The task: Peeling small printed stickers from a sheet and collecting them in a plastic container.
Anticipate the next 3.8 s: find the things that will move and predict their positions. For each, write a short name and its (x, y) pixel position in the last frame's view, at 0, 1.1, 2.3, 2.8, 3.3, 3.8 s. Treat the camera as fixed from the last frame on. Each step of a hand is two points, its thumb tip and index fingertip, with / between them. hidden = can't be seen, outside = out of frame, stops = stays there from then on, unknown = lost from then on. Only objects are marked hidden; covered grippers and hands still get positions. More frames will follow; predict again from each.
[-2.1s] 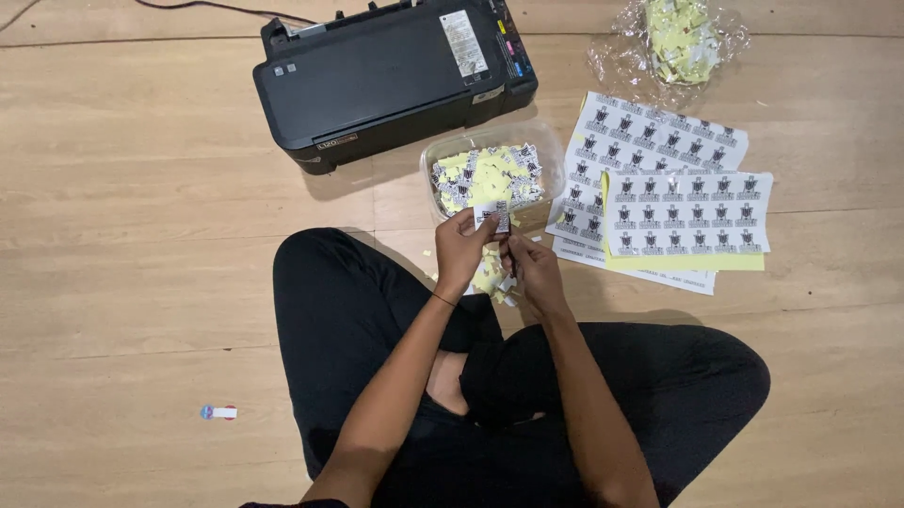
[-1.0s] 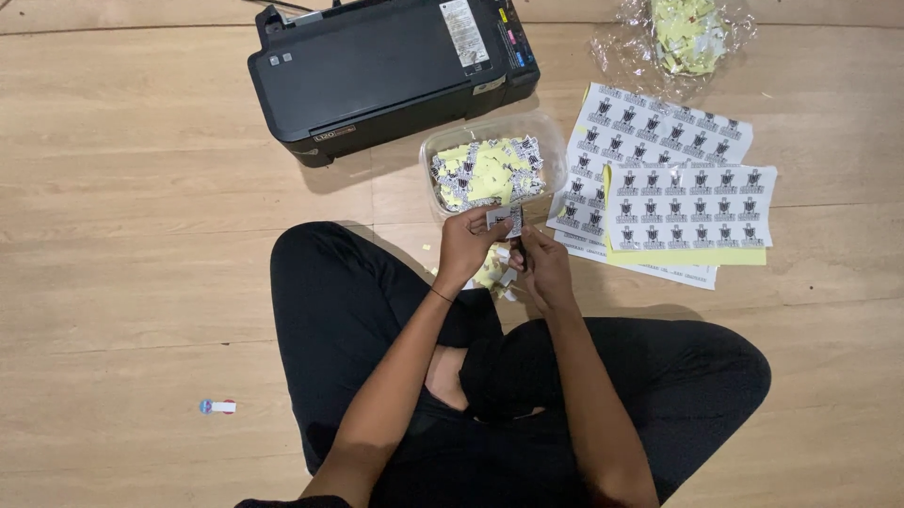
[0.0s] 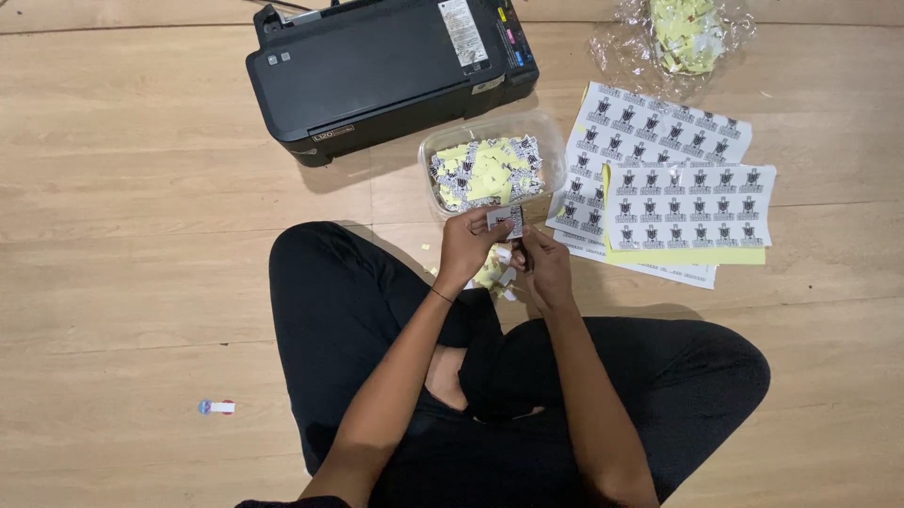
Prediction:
small printed sticker piece: (506, 222) (499, 217) (500, 202) stops
right hand: (526, 229)/(516, 225) (518, 263)/(518, 273) (527, 228)/(514, 231) (518, 230)/(521, 213) stops

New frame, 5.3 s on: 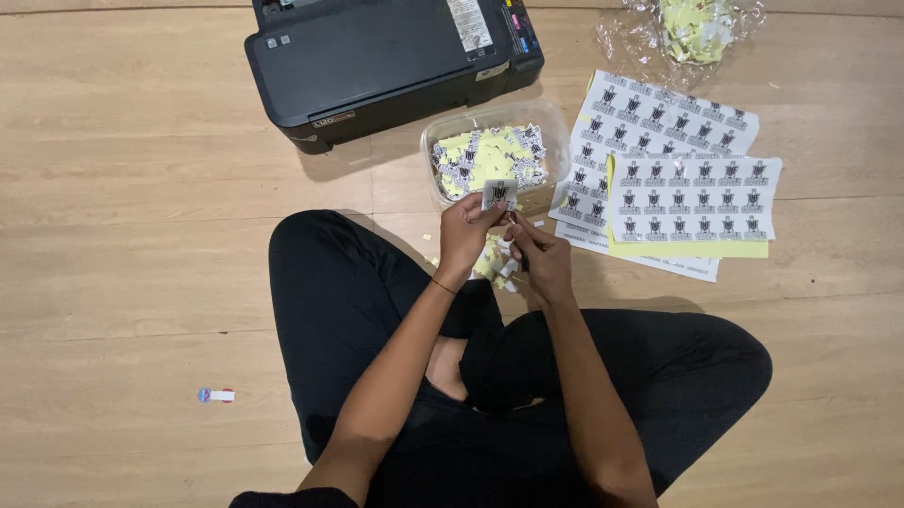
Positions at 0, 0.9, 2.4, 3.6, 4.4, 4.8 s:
right hand: (515, 227)/(519, 211) (520, 223)/(525, 208) (519, 228)/(523, 211) (522, 223)/(507, 239) (517, 226)/(514, 217) (519, 229)/(519, 218)

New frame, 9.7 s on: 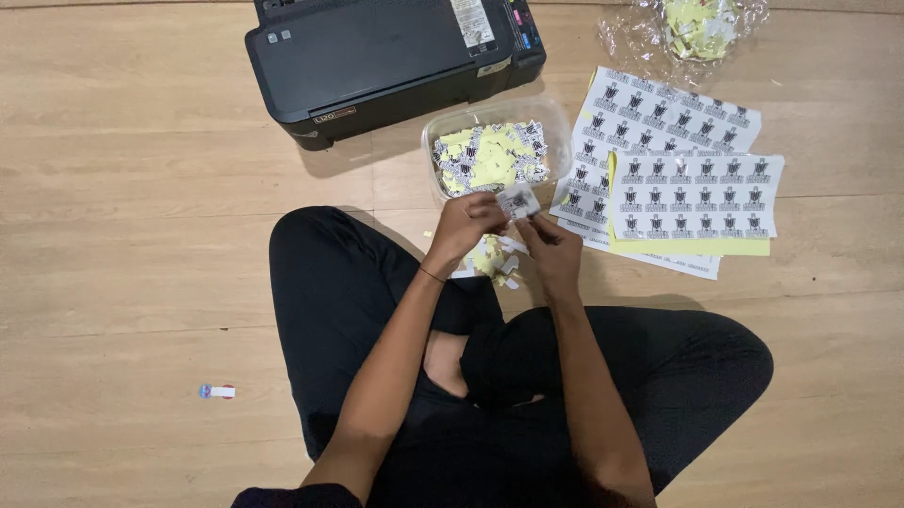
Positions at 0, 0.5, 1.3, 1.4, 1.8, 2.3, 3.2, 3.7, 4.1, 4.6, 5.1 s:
small printed sticker piece: (517, 202) (498, 200) (501, 202) (502, 204) (502, 204) (502, 198) (511, 190) stops
right hand: (518, 223)/(528, 212) (524, 216)/(512, 235) (530, 219)/(519, 218) (529, 218)/(514, 224) (528, 217)/(514, 231) (526, 216)/(514, 238) (530, 210)/(514, 234) (529, 210)/(513, 229) (530, 212)/(516, 218) stops

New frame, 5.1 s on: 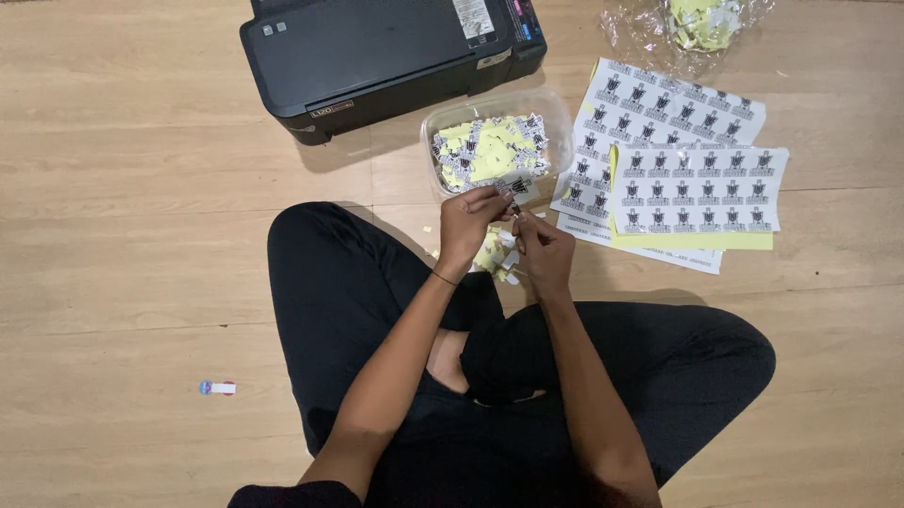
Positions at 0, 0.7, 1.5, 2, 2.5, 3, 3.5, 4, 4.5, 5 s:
left hand: (510, 199)/(503, 193) (513, 199)/(505, 193) (511, 203)/(503, 200) (512, 210)/(505, 199) (515, 212)/(508, 201) (512, 207)/(506, 200) (504, 208)/(506, 197) (503, 208)/(500, 194) (505, 210)/(506, 205) (506, 210)/(509, 211)
right hand: (527, 218)/(515, 217) (526, 220)/(517, 216) (529, 219)/(512, 225) (532, 219)/(521, 214) (533, 219)/(523, 214) (529, 216)/(513, 228) (523, 224)/(509, 239) stops

